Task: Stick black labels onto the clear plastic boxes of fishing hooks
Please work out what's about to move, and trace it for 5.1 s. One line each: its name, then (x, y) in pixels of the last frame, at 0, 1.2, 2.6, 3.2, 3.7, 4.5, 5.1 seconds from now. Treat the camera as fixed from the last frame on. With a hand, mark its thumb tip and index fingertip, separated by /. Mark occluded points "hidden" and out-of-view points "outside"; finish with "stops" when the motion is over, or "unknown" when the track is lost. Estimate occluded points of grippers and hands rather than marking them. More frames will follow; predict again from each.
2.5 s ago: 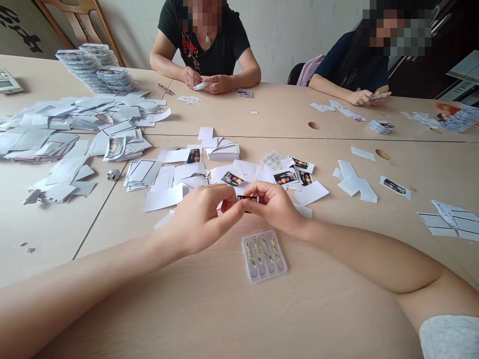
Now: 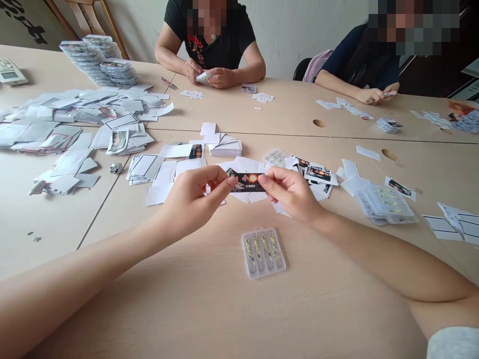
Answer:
clear plastic box of fishing hooks: (263, 253) (263, 253) (263, 253) (263, 253) (263, 253) (261, 244) (259, 242)
black printed sticker label: (246, 182) (263, 241) (264, 239) (264, 239) (264, 238) (266, 243) (262, 232)
left hand: (238, 180)/(224, 198) (247, 246)/(236, 256) (251, 236)/(242, 253) (251, 234)/(244, 251) (250, 233)/(244, 251) (248, 246)/(243, 237) (249, 223)/(235, 247)
right hand: (260, 179)/(272, 196) (275, 242)/(291, 253) (275, 235)/(294, 251) (274, 235)/(293, 252) (274, 235)/(292, 250) (283, 244)/(276, 237) (281, 224)/(270, 226)

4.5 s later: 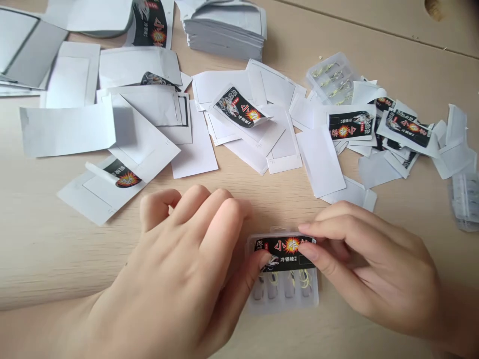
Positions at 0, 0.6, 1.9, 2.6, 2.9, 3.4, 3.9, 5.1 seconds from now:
clear plastic box of fishing hooks: (282, 272) (281, 286) hidden (288, 345) (292, 345) (273, 350) (271, 346) (262, 352)
black printed sticker label: (284, 253) (293, 259) hidden hidden hidden (287, 347) (279, 312) hidden
left hand: (252, 255)/(244, 238) (267, 239)/(227, 272) unknown
right hand: (310, 252)/(306, 245) (357, 262)/(309, 239) unknown

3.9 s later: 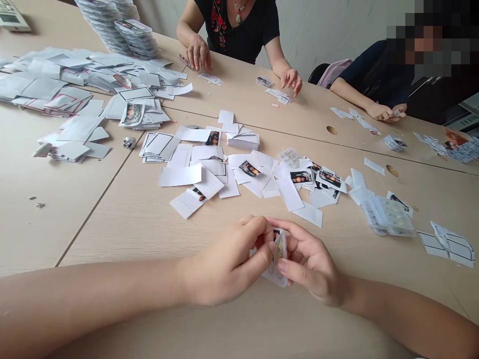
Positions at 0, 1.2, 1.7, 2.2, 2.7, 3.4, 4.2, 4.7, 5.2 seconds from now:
clear plastic box of fishing hooks: (273, 256) (270, 261) (268, 264) (272, 252) (271, 238) (276, 231) (281, 225) (282, 221) (279, 220)
black printed sticker label: (275, 236) hidden hidden hidden (264, 219) (267, 214) (269, 209) (266, 203) (263, 198)
left hand: (273, 246)/(266, 255) (278, 236)/(261, 249) (277, 240)/(264, 261) (276, 231)/(264, 252) (269, 216)/(265, 239) (267, 209)/(272, 223) (260, 206)/(261, 222) (256, 200)/(264, 213) (253, 194)/(259, 211)
right hand: (275, 264)/(265, 223) (274, 274)/(270, 234) (273, 255)/(271, 236) (278, 243)/(277, 226) (280, 232)/(278, 217) (288, 227)/(274, 222) (286, 232)/(276, 223) (287, 226)/(278, 216) (285, 226)/(276, 214)

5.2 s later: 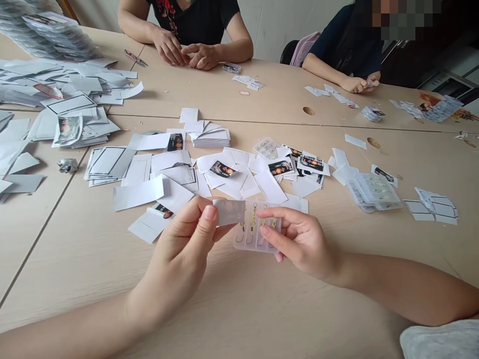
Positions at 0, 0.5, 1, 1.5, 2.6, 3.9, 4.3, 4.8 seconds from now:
clear plastic box of fishing hooks: (257, 227) (255, 226) (256, 225) (256, 225) (251, 254) (258, 265) stops
black printed sticker label: (229, 211) (227, 208) (226, 208) (223, 207) (241, 229) (260, 254) (263, 242) (261, 239)
left hand: (216, 209)/(226, 228) (214, 205)/(223, 222) (215, 204)/(223, 223) (213, 202)/(225, 220) (231, 247)/(231, 265) (246, 293)/(261, 280) (242, 250)/(231, 257) (244, 246)/(237, 267)
right hand: (263, 234)/(254, 220) (259, 231)/(252, 217) (258, 229)/(252, 213) (257, 227)/(251, 214) (264, 254)/(250, 244) (257, 296)/(268, 270) (267, 261)/(259, 257) (272, 228)/(281, 248)

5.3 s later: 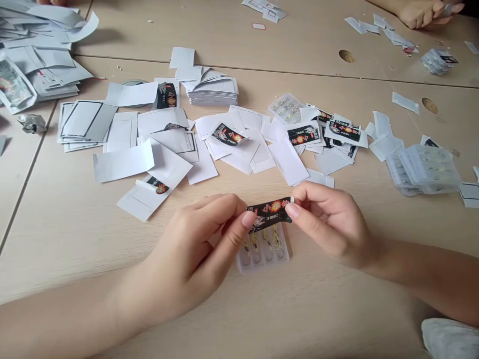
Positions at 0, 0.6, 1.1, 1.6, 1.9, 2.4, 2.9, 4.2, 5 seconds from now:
black printed sticker label: (270, 213) (267, 217) (258, 227) (257, 227) (257, 227) (259, 229) (260, 228) (260, 225) (263, 223)
left hand: (246, 219)/(232, 246) (244, 225)/(226, 251) (235, 230)/(224, 250) (240, 222)/(225, 245) (239, 225)/(224, 245) (240, 235)/(224, 248) (244, 231)/(226, 247) (241, 227)/(224, 246) (239, 206)/(233, 238)
right hand: (288, 211)/(304, 224) (282, 214)/(302, 231) (275, 221)/(289, 237) (274, 220)/(289, 241) (276, 217)/(288, 238) (274, 223)/(289, 241) (276, 219)/(291, 242) (277, 216)/(280, 219) (290, 201)/(289, 213)

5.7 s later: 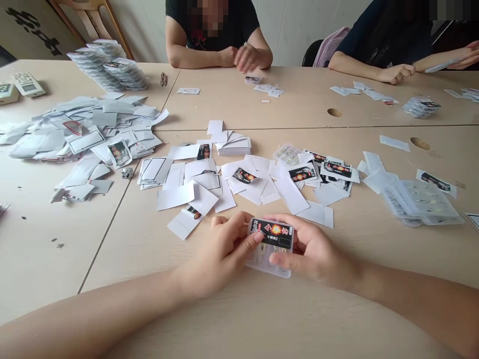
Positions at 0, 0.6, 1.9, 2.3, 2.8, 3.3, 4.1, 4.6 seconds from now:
clear plastic box of fishing hooks: (269, 247) (265, 251) (269, 278) (274, 261) (281, 267) (288, 262) (286, 260) (291, 263)
black printed sticker label: (271, 233) (270, 237) (273, 262) (275, 250) hidden hidden hidden hidden
left hand: (263, 233)/(254, 242) (259, 228)/(254, 238) (264, 240)/(249, 261) (261, 237)/(256, 248) (262, 261)/(270, 243) (264, 263)/(271, 244) (265, 261)/(271, 245) (267, 267)/(272, 248)
right hand: (273, 256)/(260, 222) (275, 260)/(256, 237) (276, 248)/(286, 268) (287, 237)/(279, 252) (300, 307)/(293, 265) (302, 303)/(279, 254) (298, 300)/(286, 256) (318, 311)/(310, 246)

